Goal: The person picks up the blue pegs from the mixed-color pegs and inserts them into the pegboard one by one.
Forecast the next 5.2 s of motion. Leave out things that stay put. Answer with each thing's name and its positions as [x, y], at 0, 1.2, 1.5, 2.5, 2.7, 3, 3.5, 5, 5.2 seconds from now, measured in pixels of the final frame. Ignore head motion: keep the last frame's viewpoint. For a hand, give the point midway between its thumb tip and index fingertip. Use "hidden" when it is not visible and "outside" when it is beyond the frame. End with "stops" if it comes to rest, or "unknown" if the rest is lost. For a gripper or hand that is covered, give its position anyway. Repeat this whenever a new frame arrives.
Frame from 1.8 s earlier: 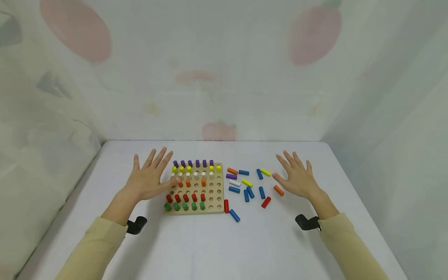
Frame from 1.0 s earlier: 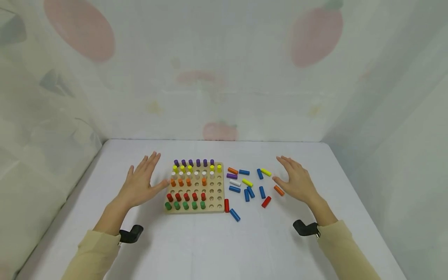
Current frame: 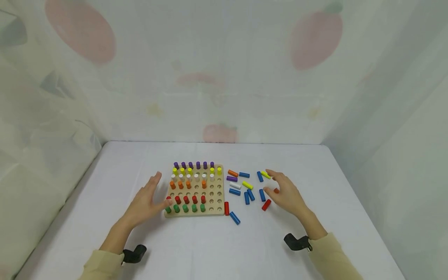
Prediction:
blue peg: [235, 218] [235, 218] [235, 218] [234, 216] [235, 215] [235, 215] [236, 213] [231, 191] [229, 189]
right hand: [261, 181] [238, 200] [234, 204] [227, 216] [227, 217] [227, 216] [227, 215] [223, 193] [221, 190]

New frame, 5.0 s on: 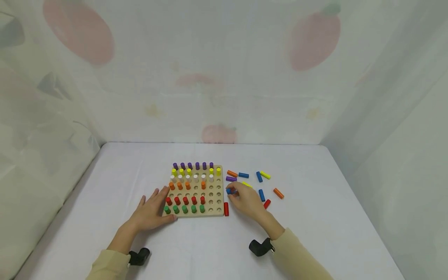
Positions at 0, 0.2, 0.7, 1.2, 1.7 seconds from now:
blue peg: [230, 191] [228, 189] [220, 186] [211, 182] [203, 181]
right hand: [222, 193] [220, 191] [212, 188] [203, 184] [195, 182]

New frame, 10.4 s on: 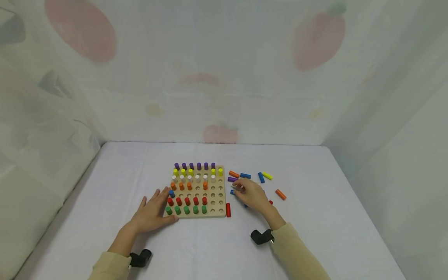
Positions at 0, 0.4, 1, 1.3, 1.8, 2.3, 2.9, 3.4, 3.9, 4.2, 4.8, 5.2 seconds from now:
blue peg: [233, 192] [235, 191] [235, 192] [235, 192] [235, 192] [236, 190] [235, 185] [230, 182] [225, 180] [220, 179] [212, 179] [206, 179]
right hand: [229, 190] [229, 193] [228, 194] [227, 194] [228, 193] [229, 191] [227, 188] [224, 184] [218, 181] [213, 181] [205, 181] [199, 181]

